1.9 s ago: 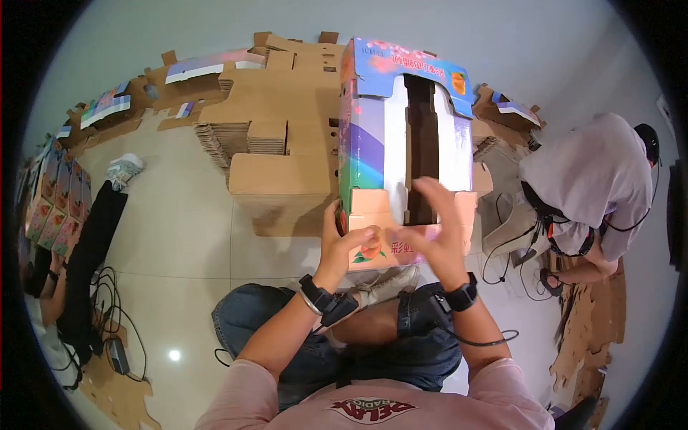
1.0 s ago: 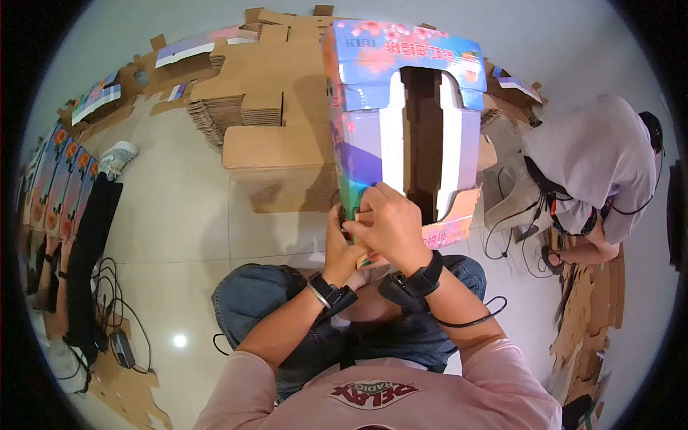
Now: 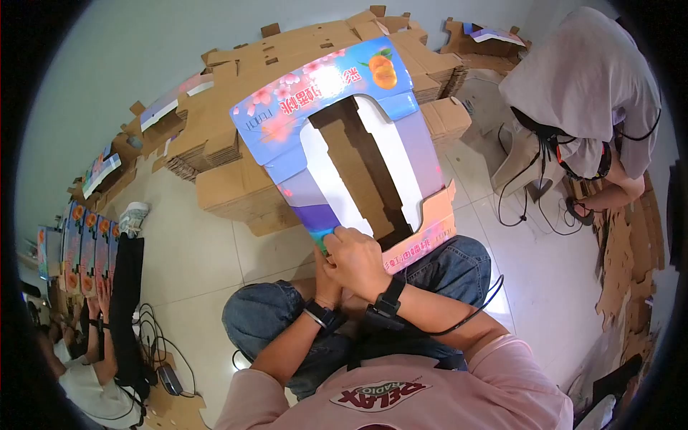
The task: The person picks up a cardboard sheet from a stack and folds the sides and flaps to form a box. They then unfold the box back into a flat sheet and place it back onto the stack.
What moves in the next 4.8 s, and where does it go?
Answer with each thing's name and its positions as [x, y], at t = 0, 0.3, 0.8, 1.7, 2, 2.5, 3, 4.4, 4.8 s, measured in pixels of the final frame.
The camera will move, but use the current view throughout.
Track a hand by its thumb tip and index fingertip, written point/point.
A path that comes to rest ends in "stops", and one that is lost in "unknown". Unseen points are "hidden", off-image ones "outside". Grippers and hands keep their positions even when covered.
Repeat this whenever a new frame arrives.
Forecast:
colorful printed cardboard peach box: [350, 161] [350, 157] [351, 164] [347, 169] [347, 167] [353, 169] [351, 176] [358, 143] [357, 145]
left hand: [351, 259]/[333, 241] [350, 257]/[331, 243] [355, 264]/[333, 244] [360, 268]/[330, 244] [354, 265]/[326, 241] [354, 261]/[336, 244] [341, 280]/[337, 260] [389, 234]/[378, 223] [403, 258]/[395, 242]
right hand: [331, 257]/[335, 251] [329, 257]/[332, 250] [327, 268]/[332, 254] [330, 271]/[338, 265] [326, 275]/[330, 266] [324, 274]/[322, 263] [391, 294]/[401, 274] [400, 233]/[398, 208] [403, 231]/[402, 207]

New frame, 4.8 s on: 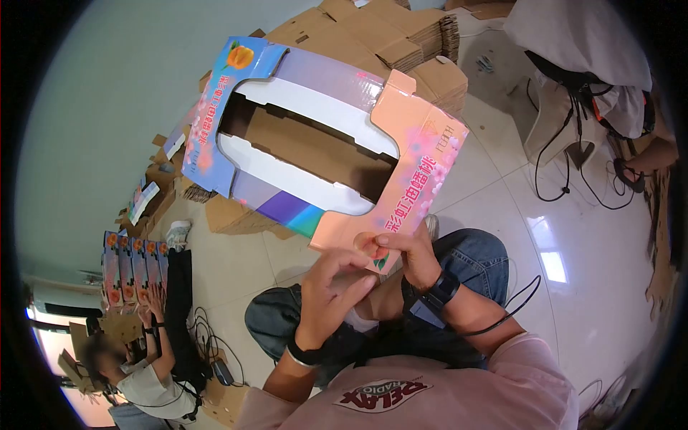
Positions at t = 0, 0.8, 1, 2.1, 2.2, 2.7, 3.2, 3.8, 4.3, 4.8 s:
colorful printed cardboard peach box: [318, 153] [315, 168] [313, 180] [315, 186] [315, 185] [325, 189] [324, 193] [323, 195] [314, 196] [313, 190]
left hand: [368, 279]/[359, 261] [205, 211]/[205, 196] [207, 242]/[212, 223] [251, 298]/[258, 282] [251, 298]/[260, 283] [260, 311]/[264, 293] [257, 311]/[262, 296] [252, 310]/[257, 297] [247, 307]/[253, 296] [245, 308]/[252, 293]
right hand: [382, 242]/[388, 209] [411, 228]/[410, 185] [415, 227]/[410, 180] [450, 169]/[430, 130] [433, 174]/[426, 130] [467, 147]/[452, 145] [445, 155]/[438, 154] [456, 148]/[448, 148] [457, 178]/[437, 147] [446, 160]/[434, 169]

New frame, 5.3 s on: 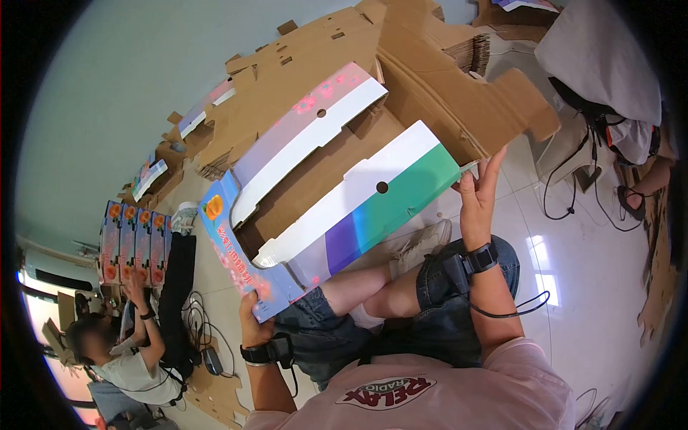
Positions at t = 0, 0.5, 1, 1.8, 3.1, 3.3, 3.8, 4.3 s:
colorful printed cardboard peach box: [335, 177] [335, 179] [338, 185] [339, 189] [332, 185] [331, 184] [330, 185] [336, 192]
right hand: [466, 170]/[507, 145] [465, 171]/[461, 159] [472, 161]/[450, 161] [477, 172]/[465, 164] [465, 172]/[455, 172] [462, 167]/[453, 173] [467, 167]/[458, 174] [468, 173]/[463, 172]

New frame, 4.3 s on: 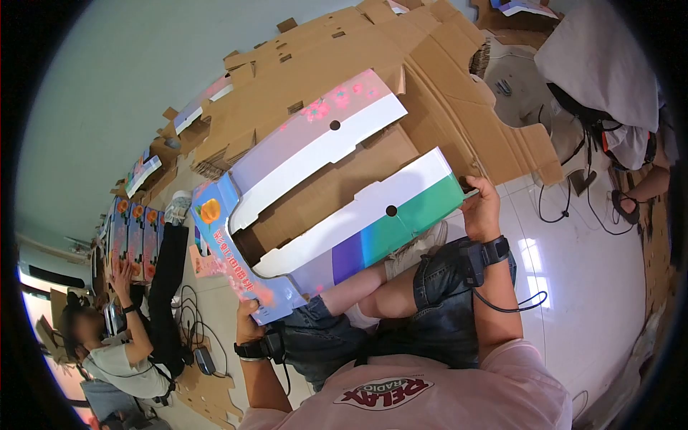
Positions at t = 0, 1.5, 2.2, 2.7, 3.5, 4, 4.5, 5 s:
colorful printed cardboard peach box: [340, 191] [294, 158] [329, 136] [334, 129] [338, 130] [333, 140] stops
left hand: [253, 302]/[257, 282] [211, 303]/[231, 271] [368, 231]/[357, 215] [377, 236]/[377, 223] [406, 219]/[400, 160] [409, 220]/[396, 183] [406, 213]/[397, 197] [411, 224]/[396, 208]
right hand: [470, 175]/[465, 175] [464, 180]/[434, 162] [394, 255]/[393, 184] [386, 251]/[399, 185] [388, 250]/[401, 181] [388, 264]/[393, 195] [385, 269]/[392, 199] [385, 274]/[390, 201]

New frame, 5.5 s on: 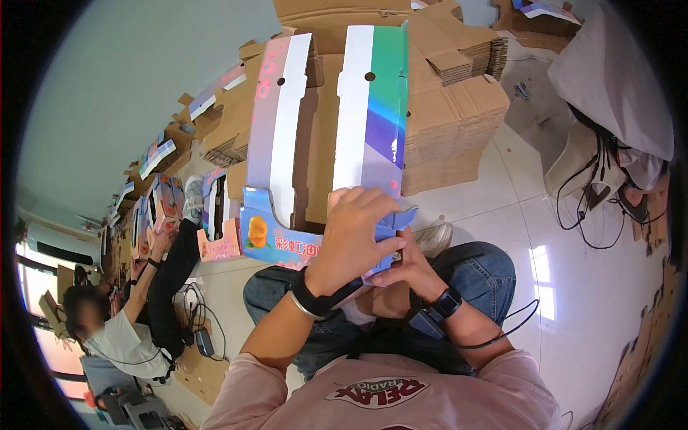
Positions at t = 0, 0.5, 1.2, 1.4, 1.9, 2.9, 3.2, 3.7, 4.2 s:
colorful printed cardboard peach box: [327, 142] [317, 150] [304, 161] [304, 162] [304, 162] [359, 161] stops
left hand: [402, 243]/[395, 216] [393, 245]/[391, 216] [259, 251]/[226, 226] [270, 276]/[269, 250] [283, 277]/[280, 246] [346, 287]/[334, 255] [347, 287]/[337, 261] [345, 288]/[340, 263] [341, 287]/[332, 253]
right hand: [374, 279]/[381, 215] [372, 284]/[380, 215] [375, 282]/[380, 213] [377, 278]/[381, 210] [387, 261]/[405, 208] [313, 258]/[313, 243] [316, 257]/[315, 244] [311, 261]/[308, 254] [356, 270]/[364, 231]

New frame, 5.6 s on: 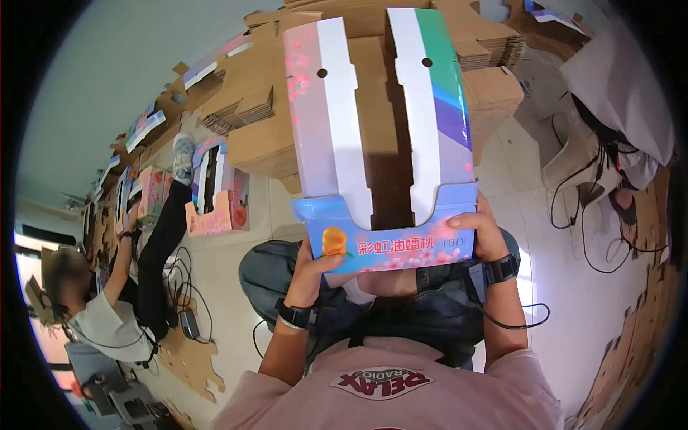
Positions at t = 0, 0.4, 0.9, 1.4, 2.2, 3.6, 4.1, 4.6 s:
colorful printed cardboard peach box: [381, 138] [381, 138] [379, 138] [379, 139] [379, 139] [349, 125] [352, 147] [348, 153]
left hand: [339, 256]/[333, 227] [326, 245]/[318, 215] [299, 224]/[283, 199] [300, 221]/[288, 205] [306, 224]/[309, 204] [385, 227]/[378, 209] [393, 272]/[390, 239] [338, 220]/[346, 202]
right hand: [454, 220]/[448, 185] [454, 221]/[447, 186] [455, 219]/[446, 187] [454, 220]/[446, 188] [455, 222]/[447, 189] [462, 205]/[443, 180] [460, 210]/[457, 184] [458, 214]/[452, 183]

